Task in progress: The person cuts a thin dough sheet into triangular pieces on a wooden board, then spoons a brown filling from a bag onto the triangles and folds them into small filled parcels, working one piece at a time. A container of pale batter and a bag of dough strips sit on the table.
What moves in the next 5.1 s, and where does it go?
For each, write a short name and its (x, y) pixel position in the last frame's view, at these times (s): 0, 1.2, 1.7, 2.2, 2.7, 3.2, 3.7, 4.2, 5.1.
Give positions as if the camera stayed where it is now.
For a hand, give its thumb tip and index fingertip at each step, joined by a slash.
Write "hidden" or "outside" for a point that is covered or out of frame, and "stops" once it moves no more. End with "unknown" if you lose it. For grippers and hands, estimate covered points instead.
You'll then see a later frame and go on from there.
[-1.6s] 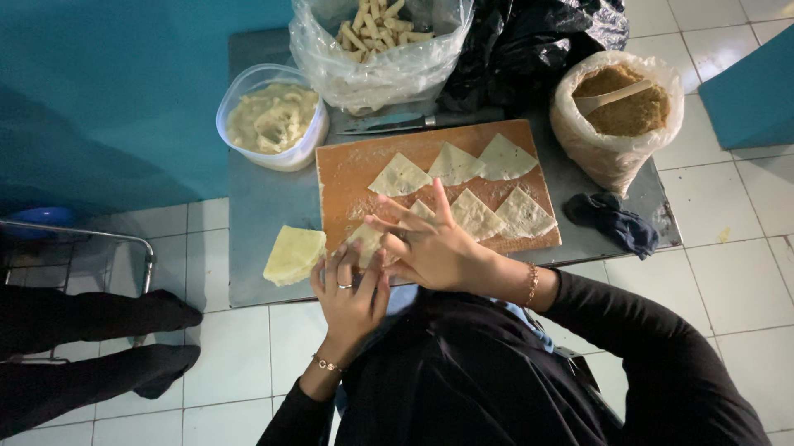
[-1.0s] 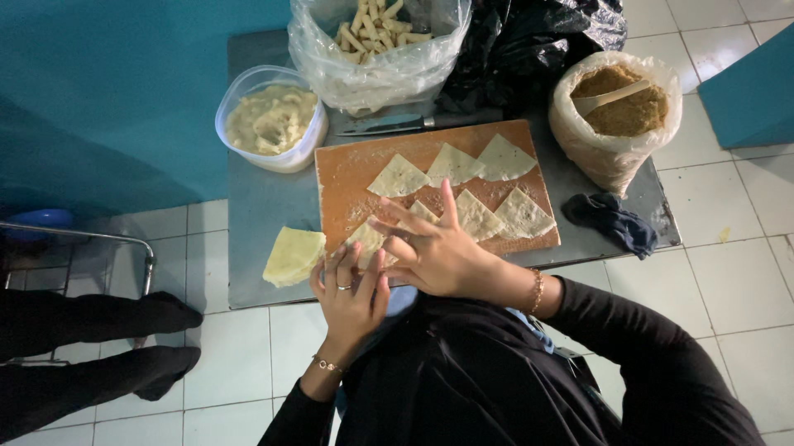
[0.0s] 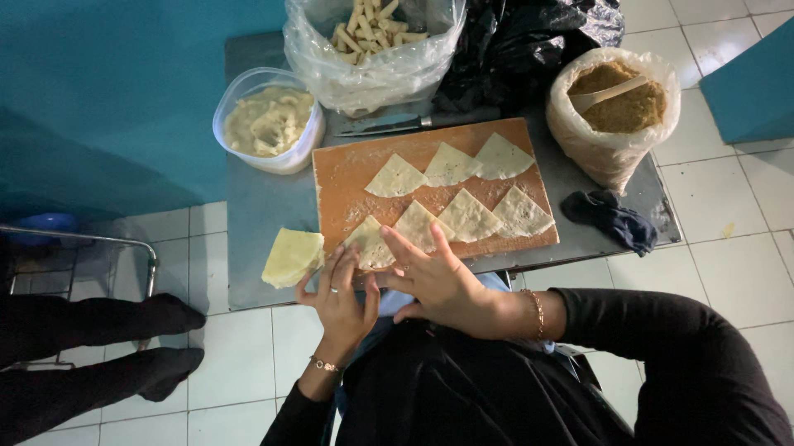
cream plastic spoon: (605, 94) (605, 94) (605, 94) (605, 94) (601, 100) (642, 100) (490, 162) (388, 228) (392, 232)
left hand: (369, 275)/(352, 254) (365, 281)/(351, 259) (366, 279)/(352, 251) (368, 274)/(357, 252) (369, 265)/(353, 243) (369, 257)/(354, 234) (338, 264)/(336, 240) (352, 274)/(352, 256) (352, 276)/(356, 256)
right hand: (394, 320)/(374, 267) (397, 312)/(392, 266) (398, 313)/(388, 270) (631, 98)/(667, 97) (633, 96)/(626, 105) (707, 96)/(692, 96) (542, 143)/(534, 140) (418, 221)/(419, 220) (425, 228)/(426, 224)

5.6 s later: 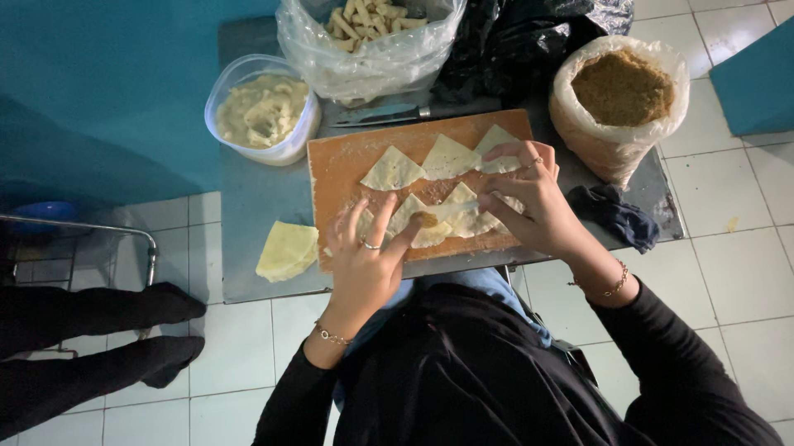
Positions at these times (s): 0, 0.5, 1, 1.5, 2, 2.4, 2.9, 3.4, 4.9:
cream plastic spoon: (447, 212) (443, 215) (482, 204) (481, 209) (506, 197) (641, 100) (623, 105) (643, 122) (545, 203)
left hand: (401, 245)/(416, 222) (397, 246)/(410, 226) (424, 242)/(446, 221) (437, 237)/(460, 220) (448, 242)/(458, 220) (473, 231)/(460, 228) (467, 232)/(463, 225) (467, 233)/(471, 217) (480, 238)/(506, 216)
right hand: (481, 206)/(483, 202) (476, 209)/(477, 207) (523, 203)/(525, 196) (522, 214)/(523, 204) (551, 204)/(554, 197) (694, 135)/(689, 142) (654, 110)/(648, 121) (713, 131)/(702, 135) (591, 200)/(583, 213)

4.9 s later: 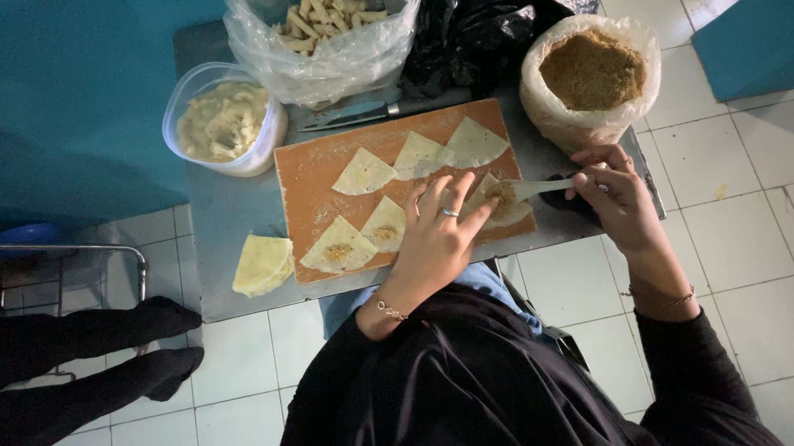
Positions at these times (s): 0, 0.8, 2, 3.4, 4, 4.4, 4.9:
cream plastic spoon: (530, 188) (423, 150) (394, 145) (443, 125) (445, 122) (478, 105) (498, 110)
left hand: (467, 228)/(491, 204) (344, 205)/(358, 177) (354, 192)/(370, 163) (398, 176)/(420, 143) (394, 166)/(418, 137) (414, 165)/(446, 133) (443, 154)/(464, 133)
right hand: (576, 182)/(569, 195) (464, 123)/(458, 143) (423, 117)/(423, 122) (465, 98)/(476, 108) (472, 88)/(477, 96) (511, 74)/(513, 85) (530, 84)/(526, 82)

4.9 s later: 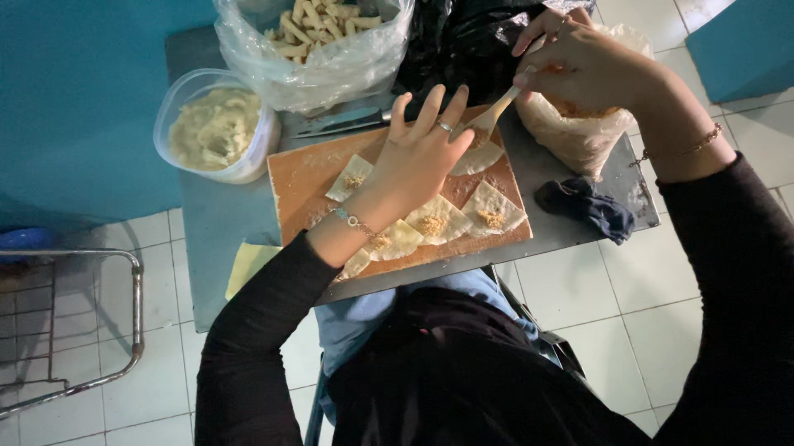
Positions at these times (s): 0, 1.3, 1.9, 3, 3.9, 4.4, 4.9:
cream plastic spoon: (494, 114) (607, 63) (593, 64) stops
triangular dough wrapper: (355, 264) (355, 264) (355, 264) (338, 253) (340, 250) stops
left hand: (439, 158)/(460, 136) (435, 142)/(452, 123) (311, 259)/(298, 251) (316, 260)/(315, 241) (333, 251)/(328, 231) (341, 257)/(344, 240) (346, 265)/(344, 252)
right hand: (526, 87)/(522, 86) (654, 34)/(656, 35) (407, 250)/(402, 236) (379, 259)/(381, 254) (392, 265)/(370, 251) (373, 259)/(355, 246) (362, 275)/(352, 247)

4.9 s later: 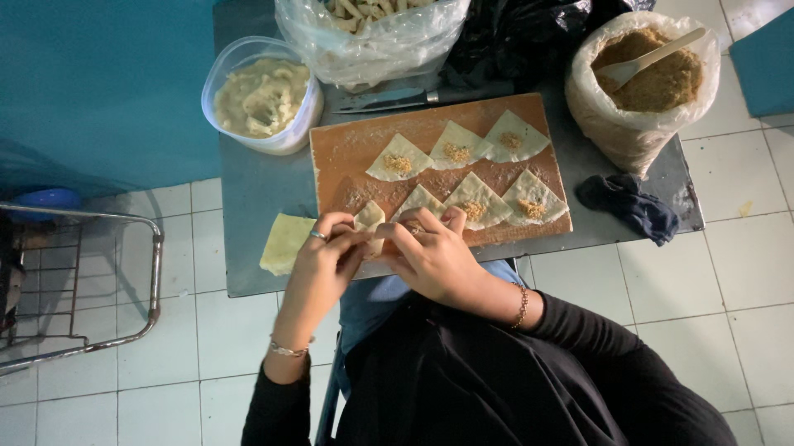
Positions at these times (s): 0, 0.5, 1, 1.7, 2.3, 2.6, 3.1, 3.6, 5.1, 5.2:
left hand: (366, 248)/(366, 235) (362, 253)/(368, 235) (360, 239)/(359, 227) (362, 238)/(359, 228) (355, 238)/(357, 233) (355, 237)/(360, 230) (364, 243)/(362, 204) (356, 241)/(357, 202) (400, 227)/(383, 218) (397, 231)/(385, 225)
right hand: (383, 260)/(376, 230) (382, 246)/(382, 234) (378, 242)/(372, 227) (372, 244)/(370, 231) (377, 237)/(367, 228) (371, 236)/(369, 226) (384, 242)/(373, 223) (387, 237)/(377, 211) (449, 225)/(453, 207) (449, 227)/(453, 209)

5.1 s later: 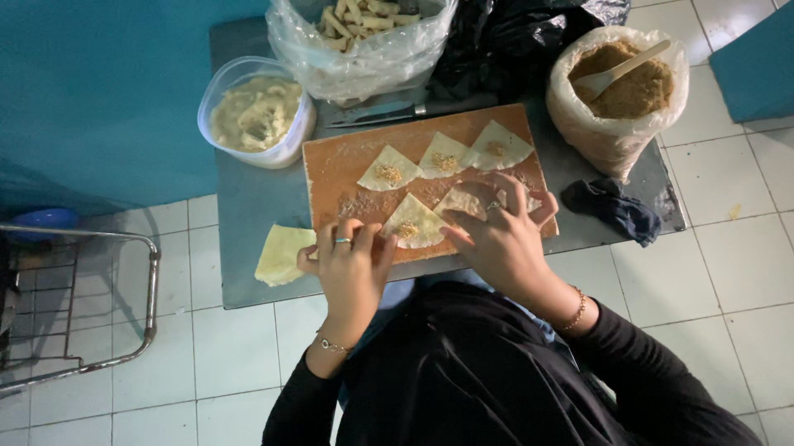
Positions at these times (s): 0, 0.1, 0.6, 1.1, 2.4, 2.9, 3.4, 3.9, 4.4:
triangular dough wrapper: (413, 224) (412, 223) (412, 223) (414, 220) (408, 214) (410, 212) (409, 211) (408, 206) hidden
left hand: (394, 237)/(377, 229) (392, 241)/(380, 235) (399, 238)/(398, 228) (405, 239)/(409, 213) (406, 231)/(399, 227) (407, 230)/(403, 222) (404, 231)/(403, 216) (401, 235)/(400, 203) (408, 224)/(405, 189)
right hand: (443, 234)/(446, 216) (443, 236)/(446, 218) (430, 226)/(433, 215) (425, 246)/(421, 205) (418, 235)/(420, 224) (420, 237)/(414, 226) (421, 236)/(411, 220) (423, 225)/(410, 213) (422, 226)/(410, 192)

